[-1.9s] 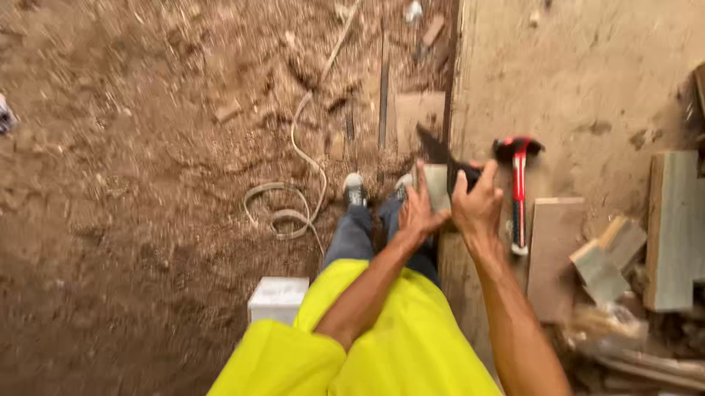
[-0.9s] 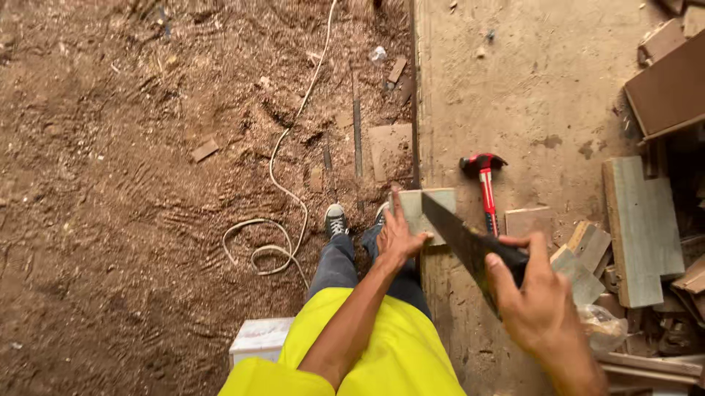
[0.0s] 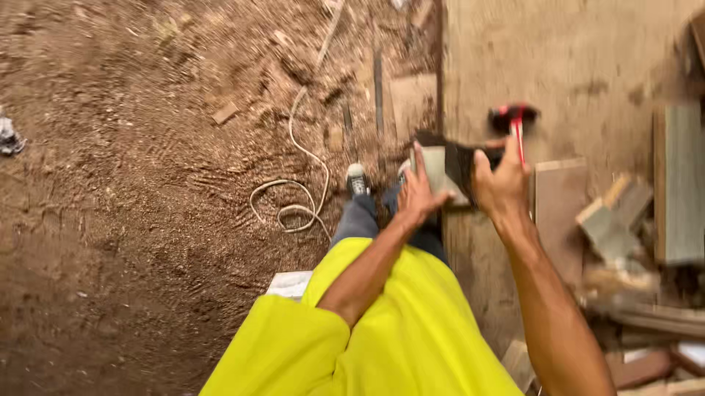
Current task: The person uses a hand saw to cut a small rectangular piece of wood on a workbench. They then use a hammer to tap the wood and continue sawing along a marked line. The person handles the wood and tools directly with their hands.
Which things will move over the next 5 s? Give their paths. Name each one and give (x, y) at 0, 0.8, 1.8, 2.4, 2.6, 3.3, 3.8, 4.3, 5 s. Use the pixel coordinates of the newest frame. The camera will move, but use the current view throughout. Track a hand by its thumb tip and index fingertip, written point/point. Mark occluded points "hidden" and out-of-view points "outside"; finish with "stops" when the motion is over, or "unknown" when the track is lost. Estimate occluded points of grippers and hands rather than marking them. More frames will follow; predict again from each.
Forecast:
hand saw with black handle: (459, 165) (460, 182) (473, 201) (480, 215) (441, 146) (449, 168) (492, 150) (458, 181) (507, 256)
small gray-green rectangular wood piece: (441, 175) (445, 189) (438, 181) (437, 184) (439, 169) (440, 189) (439, 187) (440, 188) (439, 182)
left hand: (446, 213)/(408, 164) (451, 211)/(414, 157) (448, 203)/(404, 150) (448, 205)/(403, 152) (443, 200)/(403, 153) (450, 213)/(414, 155) (445, 208)/(404, 151) stops
right hand: (474, 162)/(487, 155) (481, 188)/(499, 178) (504, 231)/(522, 223) (508, 226)/(526, 215) (444, 170)/(462, 155) (467, 181)/(482, 173) (536, 187)/(552, 178) (479, 213)/(494, 205) (553, 291)/(571, 280)

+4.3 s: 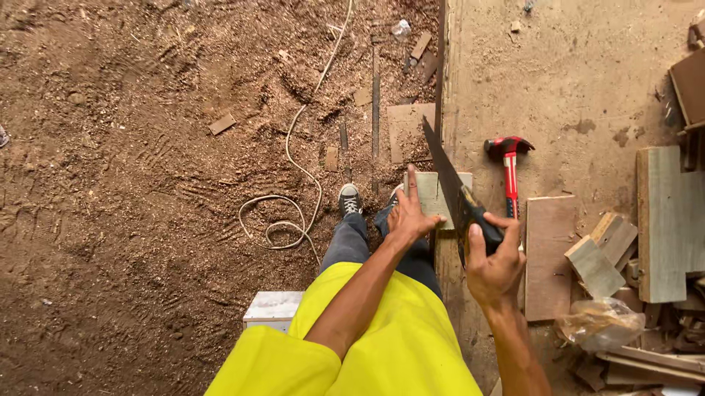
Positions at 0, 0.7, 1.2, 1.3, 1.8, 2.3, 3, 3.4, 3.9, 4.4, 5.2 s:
hand saw with black handle: (456, 194) (503, 269) (439, 163) (439, 181) (471, 216) (562, 196) (640, 206) (644, 197) (642, 204) (447, 198) (438, 182)
small gray-green rectangular wood piece: (435, 200) (434, 194) (427, 185) (428, 199) (432, 207) (436, 202) (434, 203) (435, 198) (454, 180) (412, 198) (425, 199)
left hand: (442, 218)/(403, 161) (441, 217)/(402, 159) (435, 217)/(402, 164) (433, 219)/(401, 165) (438, 223)/(410, 165) (433, 212)/(407, 162) (432, 170)/(423, 149) (422, 185)/(424, 179) (432, 177)/(435, 166) (403, 176)/(404, 174) (410, 177)/(408, 179)
right hand: (476, 226)/(491, 218) (549, 306)/(565, 295) (450, 189)/(463, 184) (453, 189)/(465, 185) (498, 221)/(514, 209) (637, 287)/(669, 268) (660, 345)/(703, 339) (654, 334)/(613, 333) (658, 342)/(649, 332) (507, 289)/(509, 292) (442, 221)/(449, 234)

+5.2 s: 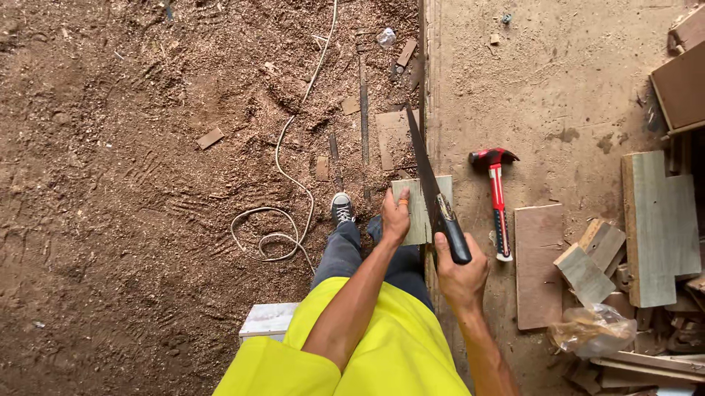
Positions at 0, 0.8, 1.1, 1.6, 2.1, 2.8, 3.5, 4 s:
hand saw with black handle: (433, 195) (438, 231) (455, 245) (441, 228) (446, 226) (467, 265) (475, 266) (429, 171)
small gray-green rectangular wood piece: (421, 210) (423, 202) (423, 211) (422, 202) (428, 203) (426, 197) (427, 197) (420, 193)
left hand: (405, 188)/(403, 190) (405, 187)/(399, 191) (421, 212)/(396, 196) (437, 218)/(398, 174) (440, 217)/(400, 173) (435, 219)/(396, 172) (435, 218)/(398, 165) (435, 216)/(399, 164)
right hand: (438, 235)/(445, 247) (448, 285)/(461, 299) (477, 294)/(482, 309) (450, 283)/(462, 296) (466, 284)/(476, 298) (490, 320)/(502, 334) (499, 322)/(504, 332) (443, 175)/(454, 183)

